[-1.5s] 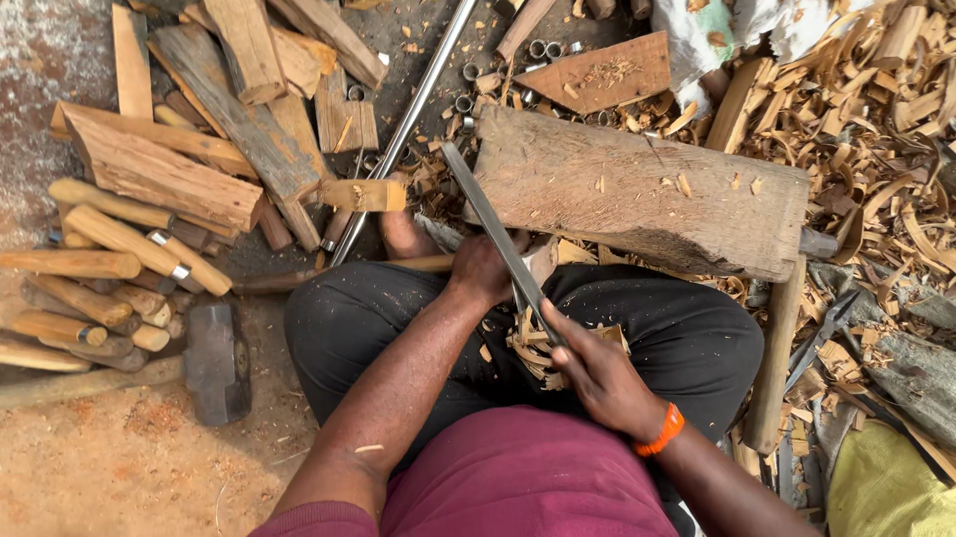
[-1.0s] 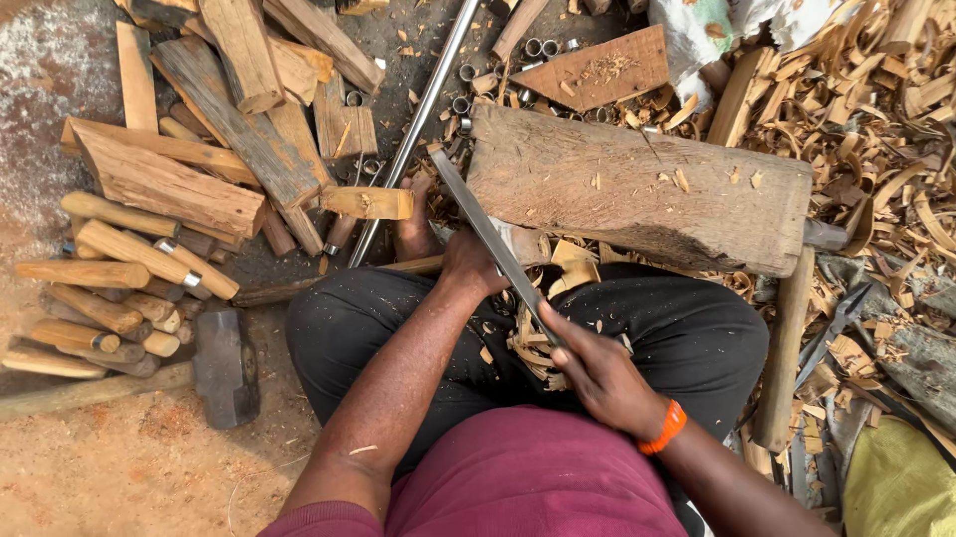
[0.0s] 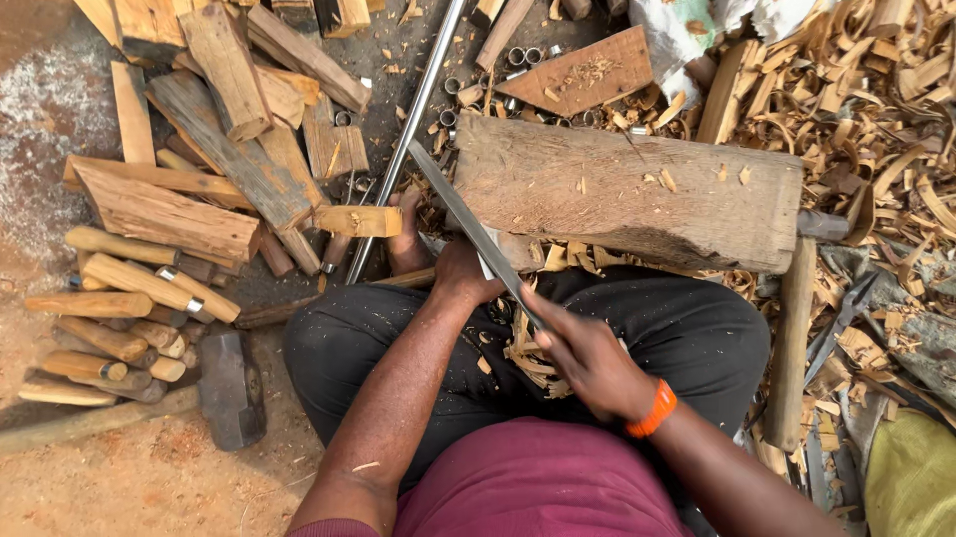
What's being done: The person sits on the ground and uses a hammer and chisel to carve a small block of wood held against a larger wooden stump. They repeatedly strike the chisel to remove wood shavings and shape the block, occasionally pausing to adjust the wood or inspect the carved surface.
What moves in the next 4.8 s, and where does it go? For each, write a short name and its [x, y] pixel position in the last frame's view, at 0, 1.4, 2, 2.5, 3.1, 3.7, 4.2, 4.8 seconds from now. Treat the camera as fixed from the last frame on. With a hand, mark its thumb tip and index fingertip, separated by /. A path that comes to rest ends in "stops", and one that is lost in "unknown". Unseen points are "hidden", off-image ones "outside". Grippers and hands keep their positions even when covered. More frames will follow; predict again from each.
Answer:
long flat metal file: [476, 233] [440, 171] [446, 170] [444, 169] [486, 229] [493, 253] [490, 247] [464, 204]
right hand: [533, 330]/[520, 276] [507, 275]/[497, 225] [507, 275]/[496, 224] [503, 265]/[491, 212] [533, 329]/[522, 273] [545, 353]/[534, 300] [543, 348]/[533, 293] [527, 304]/[514, 250]

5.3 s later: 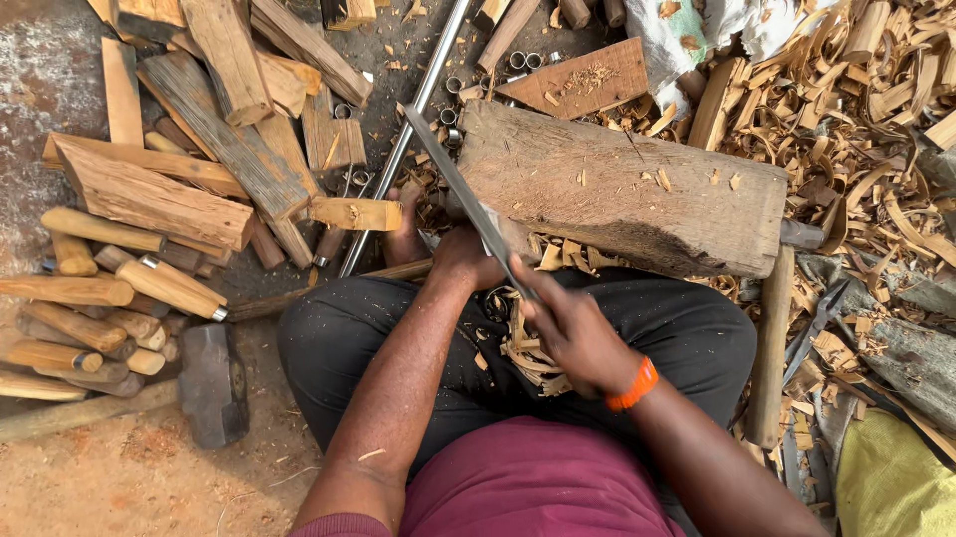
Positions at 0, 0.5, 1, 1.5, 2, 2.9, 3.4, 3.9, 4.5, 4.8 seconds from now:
long flat metal file: [468, 200] [465, 206] [456, 187] [456, 176] [457, 164] [476, 194] [471, 186] [604, 223] [620, 229] [626, 243]
axe with long wooden handle: [403, 272] [403, 271] [404, 270] [405, 270] [405, 270] [405, 272] [404, 268] [396, 259] [376, 231] [352, 120]
left hand: [512, 251]/[499, 251] [513, 259]/[496, 246] [512, 258]/[497, 246] [514, 260]/[495, 248] [510, 258]/[495, 249] [510, 260]/[498, 248] [509, 255]/[499, 243] [498, 249]/[496, 231] [507, 225]/[507, 206] [537, 246]/[525, 235]
right hand: [524, 305]/[516, 255] [524, 316]/[515, 264] [516, 303]/[508, 251] [512, 296]/[506, 246] [508, 287]/[504, 236] [525, 300]/[518, 251] [528, 293]/[517, 242] [626, 331]/[633, 280] [600, 326]/[643, 248] [596, 343]/[693, 242]

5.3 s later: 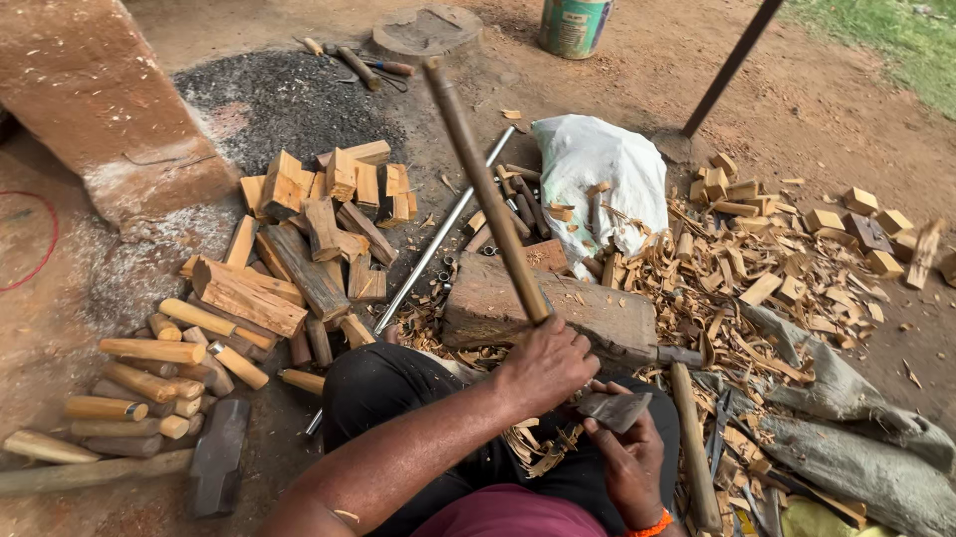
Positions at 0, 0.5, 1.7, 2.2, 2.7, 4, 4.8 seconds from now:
long flat metal file: hidden hidden [521, 323] [495, 353] [485, 343] [473, 285] [483, 318]
axe with long wooden handle: [505, 239] [505, 197] [435, 238] [450, 239] [450, 233] [438, 225] [450, 231]
left hand: [572, 367]/[572, 362] [529, 252]/[530, 252] [450, 258]/[442, 255] stops
right hand: [590, 422]/[609, 385] [553, 326]/[564, 291] [556, 421]/[565, 364] [535, 435]/[526, 387] [520, 410]/[508, 369] [499, 332]/[490, 302] [518, 368]/[504, 332]

